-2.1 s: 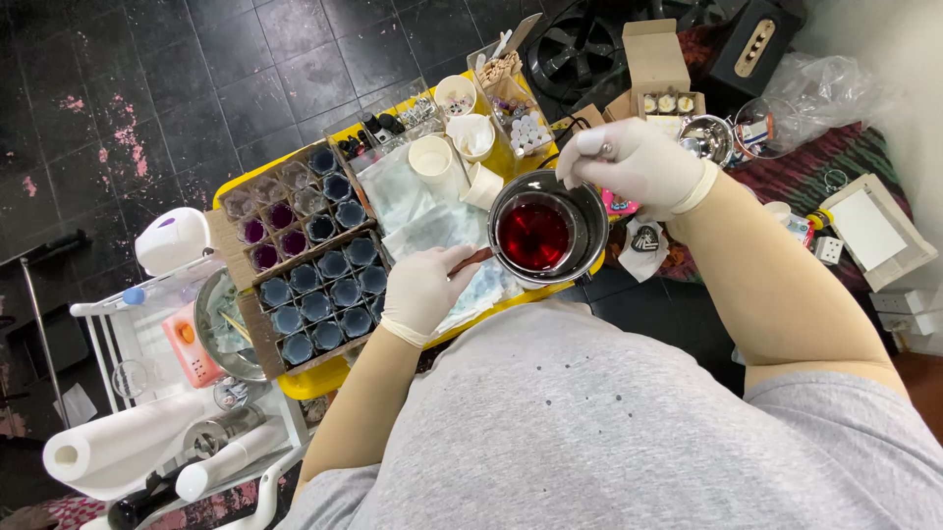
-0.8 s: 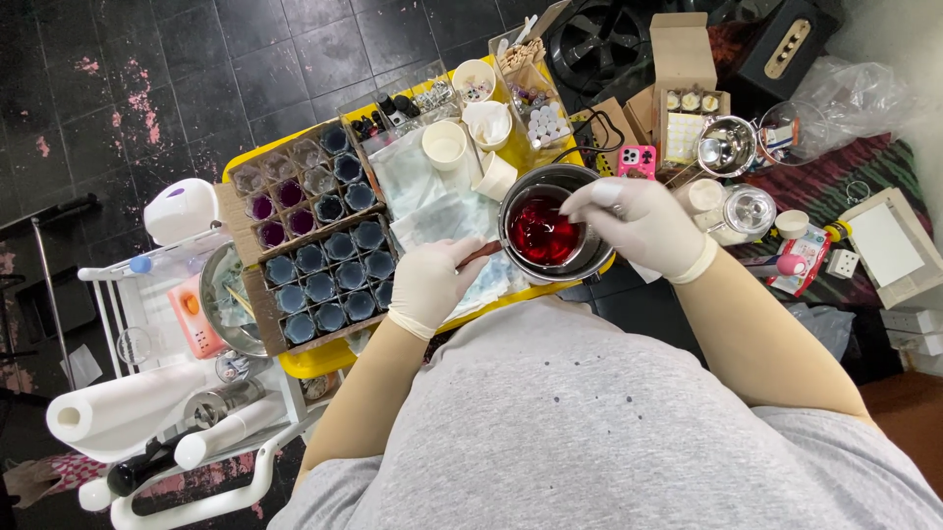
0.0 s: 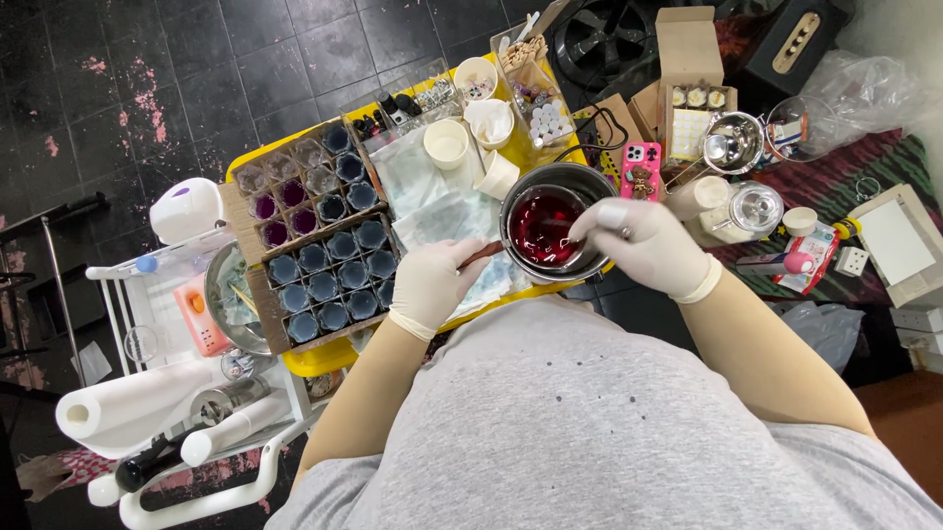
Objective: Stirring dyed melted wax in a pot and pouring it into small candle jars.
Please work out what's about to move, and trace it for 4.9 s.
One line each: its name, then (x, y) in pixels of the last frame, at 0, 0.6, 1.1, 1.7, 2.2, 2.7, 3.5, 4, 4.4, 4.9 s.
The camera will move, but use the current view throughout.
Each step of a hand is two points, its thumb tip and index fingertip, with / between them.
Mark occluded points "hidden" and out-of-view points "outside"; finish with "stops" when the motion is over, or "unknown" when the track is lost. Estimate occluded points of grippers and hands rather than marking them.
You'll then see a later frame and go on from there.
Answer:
long thin metal stirring spoon: (584, 236) (595, 229) (590, 242) (579, 252) (597, 213) (595, 223) (597, 224) (603, 209) (595, 222) (599, 193)
right hand: (593, 236)/(577, 239) (608, 224)/(593, 228) (603, 239)/(586, 246) (584, 245)/(569, 250) (609, 220)/(593, 223) (619, 214)/(603, 219) (616, 214)/(601, 222) (620, 201)/(604, 202) (611, 210)/(597, 217) (621, 183)/(604, 185)

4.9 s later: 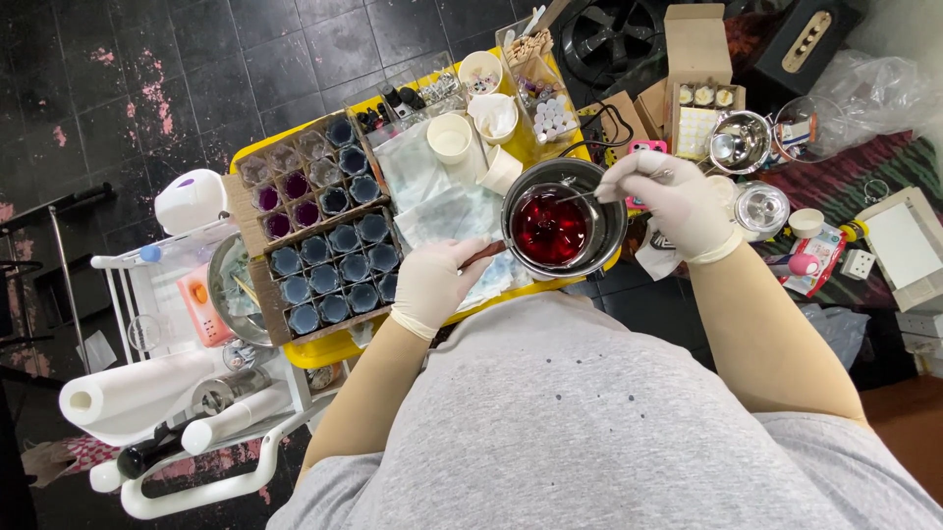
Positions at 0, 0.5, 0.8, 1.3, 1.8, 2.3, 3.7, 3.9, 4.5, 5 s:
long thin metal stirring spoon: (601, 191) (603, 215) (607, 206) (603, 189) (605, 210) (604, 231) (615, 205) (587, 219) (596, 228) (602, 225)
right hand: (623, 182)/(607, 183) (626, 195)/(609, 200) (629, 186)/(612, 191) (614, 186)/(595, 192) (617, 209)/(600, 215) (621, 226)/(600, 230) (622, 205)/(605, 199) (590, 218)/(574, 211) (600, 212)/(582, 209) (611, 212)/(591, 211)

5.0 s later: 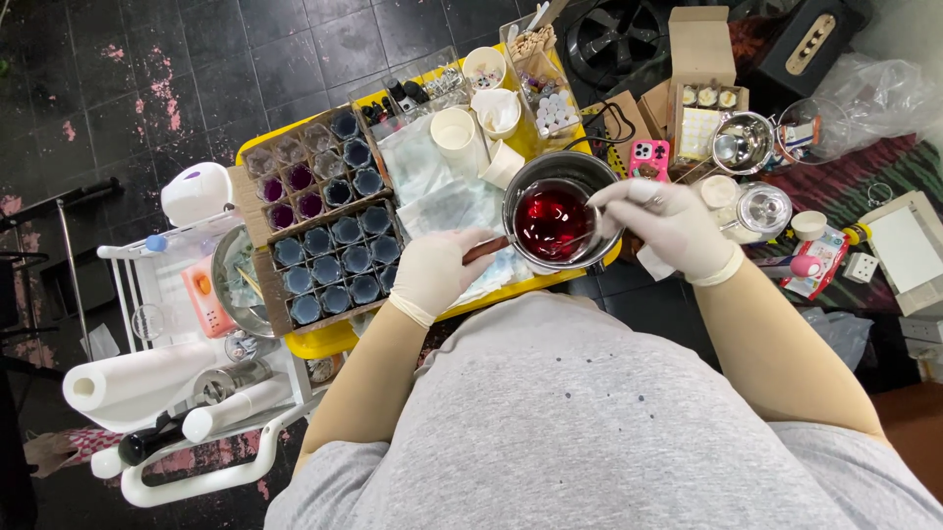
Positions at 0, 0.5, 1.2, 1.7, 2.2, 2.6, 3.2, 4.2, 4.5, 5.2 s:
small steel melting pot with brown handle: (554, 222) (546, 218) (547, 222) (547, 223) (547, 221) (550, 221) (552, 215) (560, 196) (567, 189) (567, 212)
long thin metal stirring spoon: (603, 221) (584, 221) (599, 222) (601, 223) (586, 236) (608, 198) (641, 192) (646, 202) (675, 187) (629, 196)
left hand: (491, 257)/(490, 240) (493, 258)/(490, 251) (492, 258)/(493, 251) (493, 259)/(493, 254) (492, 259)/(494, 252) (492, 259)/(495, 248) (492, 257)/(499, 243) (510, 252)/(509, 241) (517, 251)/(513, 240) (516, 261)/(511, 253)
right hand: (612, 207)/(592, 206) (595, 217)/(576, 214) (608, 207)/(590, 206) (610, 210)/(591, 209) (590, 236)/(573, 231) (615, 202)/(600, 193) (682, 186)/(668, 177) (684, 196)/(650, 194) (716, 192)/(682, 194) (643, 197)/(620, 198)

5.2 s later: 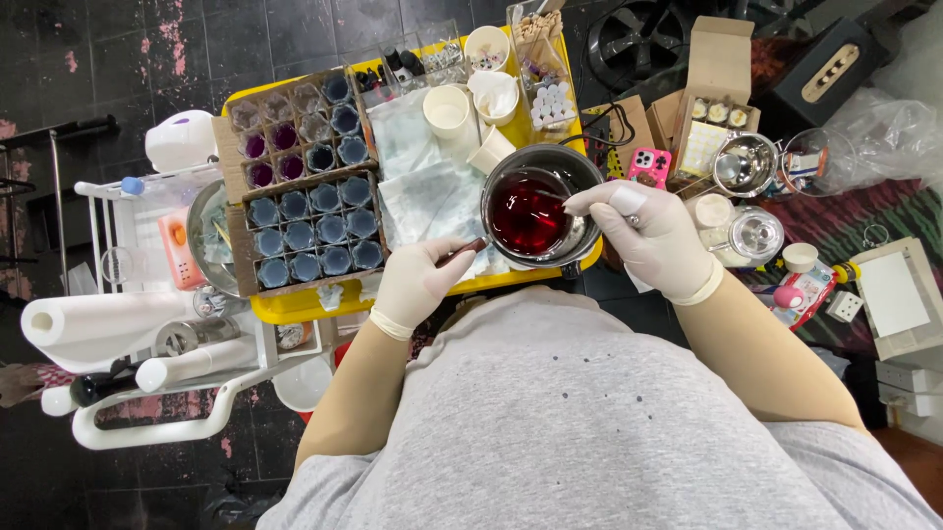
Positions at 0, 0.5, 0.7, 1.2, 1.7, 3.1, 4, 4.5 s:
long thin metal stirring spoon: (581, 205) (602, 202) (594, 216) (599, 200) (582, 204) (590, 220) (590, 219) (576, 216)
right hand: (593, 207)/(573, 206) (617, 202)/(597, 197) (607, 214)/(586, 211) (604, 194)/(585, 193) (585, 213)/(564, 218) (598, 203)/(585, 217) (599, 205)/(583, 219) (585, 203)/(569, 214)

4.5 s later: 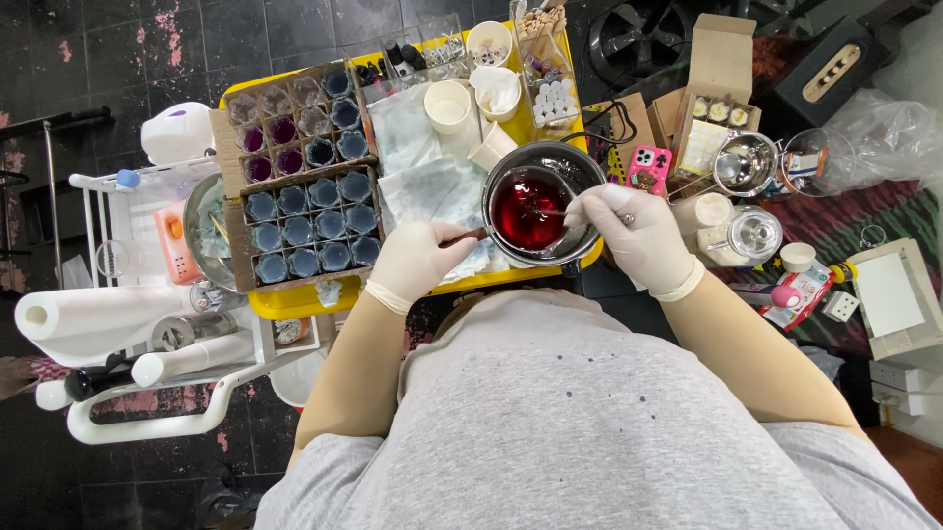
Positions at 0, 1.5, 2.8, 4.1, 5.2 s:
small steel melting pot with brown handle: (532, 211) (528, 205) (512, 209) stops
long thin metal stirring spoon: (578, 215) (600, 175) (558, 202) (554, 200) (555, 223)
left hand: (473, 244)/(469, 236) (468, 233)/(468, 227) (455, 234)/(459, 230) stops
right hand: (587, 202)/(571, 213) (620, 142)/(599, 161) (578, 153)/(556, 183) (552, 188)/(543, 205) (550, 211)/(543, 228)

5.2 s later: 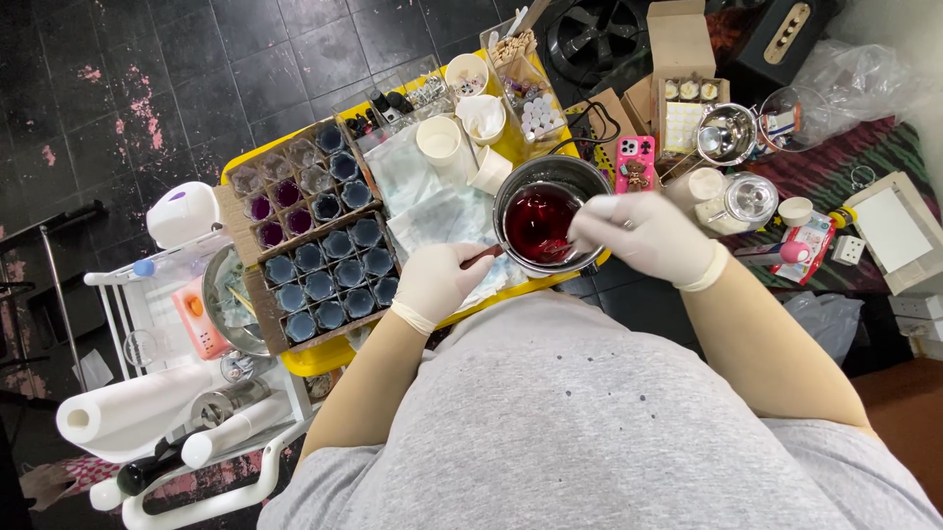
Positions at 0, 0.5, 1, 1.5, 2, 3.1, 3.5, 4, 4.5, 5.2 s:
long thin metal stirring spoon: (586, 236) (574, 236) (568, 225) (573, 222) (579, 216) (592, 218) (576, 218) (598, 220) (590, 219) (600, 198)
right hand: (580, 225)/(575, 242) (565, 234)/(561, 243) (567, 221)/(561, 232) (571, 216)/(561, 227) (576, 208)/(569, 220) (591, 210)/(585, 221) (576, 222)/(569, 230) (612, 190)/(601, 214) (606, 186)/(593, 212) (621, 162)/(606, 190)

